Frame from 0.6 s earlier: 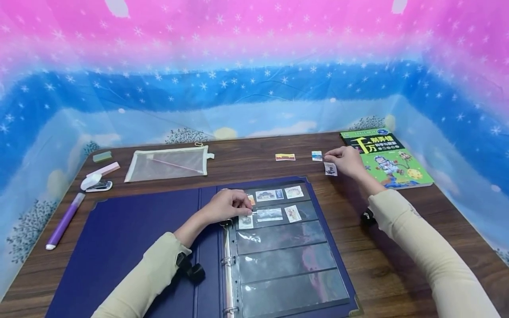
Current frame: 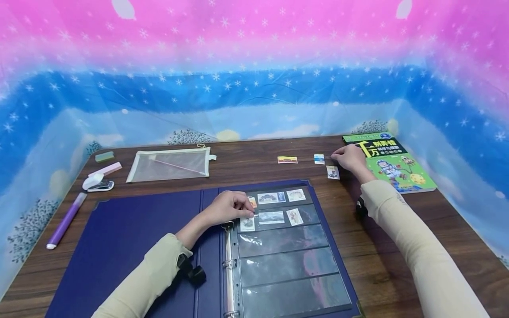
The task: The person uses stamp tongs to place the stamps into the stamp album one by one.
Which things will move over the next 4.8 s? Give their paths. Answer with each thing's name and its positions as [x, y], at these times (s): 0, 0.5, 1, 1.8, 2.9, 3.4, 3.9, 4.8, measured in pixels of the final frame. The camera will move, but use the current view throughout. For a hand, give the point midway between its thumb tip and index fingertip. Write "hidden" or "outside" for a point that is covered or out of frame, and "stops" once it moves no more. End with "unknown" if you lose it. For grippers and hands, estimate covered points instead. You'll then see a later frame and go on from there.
metal stamp tongs: [330, 158] [329, 156] [310, 175] [314, 196] [313, 199] [312, 202] [313, 201] [342, 167]
blue and white landscape stamp: [319, 159] [318, 158] [298, 181] [302, 201] [307, 210] stops
right hand: [325, 156] [323, 154] [305, 172] [309, 191] [306, 195] [305, 197] [307, 195] [333, 166]

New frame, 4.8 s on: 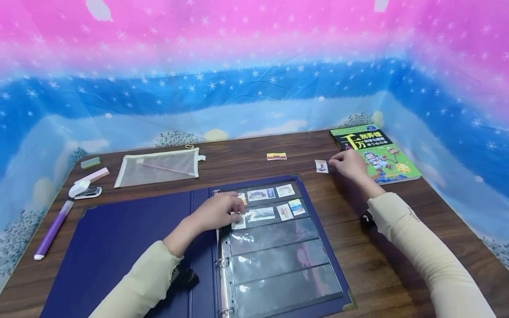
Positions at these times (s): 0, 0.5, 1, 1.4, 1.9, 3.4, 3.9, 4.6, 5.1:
metal stamp tongs: [330, 162] [331, 162] [332, 164] [329, 165] [327, 160] [262, 216] [259, 220] [260, 226] [263, 228]
white stamp with a figure: [321, 166] [321, 166] [322, 167] [319, 168] [315, 165] [248, 225] [248, 233] [248, 237] [251, 239]
left hand: [239, 215] [238, 239] [238, 237] [238, 238] [238, 234] [236, 229] stops
right hand: [321, 161] [324, 162] [326, 164] [323, 164] [320, 159] [255, 210] [254, 216] [256, 222] [261, 220]

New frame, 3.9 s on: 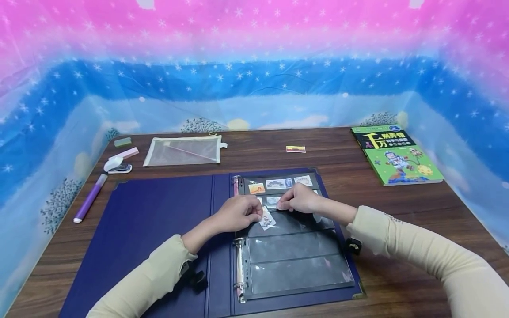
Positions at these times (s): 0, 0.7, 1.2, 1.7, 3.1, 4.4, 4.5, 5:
metal stamp tongs: [277, 209] [277, 215] [280, 216] [299, 163] [311, 151] [305, 193] [306, 198] [309, 206]
wide yellow and red stamp: [296, 149] [296, 149] [296, 149] [296, 149] [295, 151] [288, 201] [288, 206] [293, 216]
right hand: [272, 205] [274, 210] [279, 209] [294, 162] [306, 150] [300, 188] [300, 193] [303, 201]

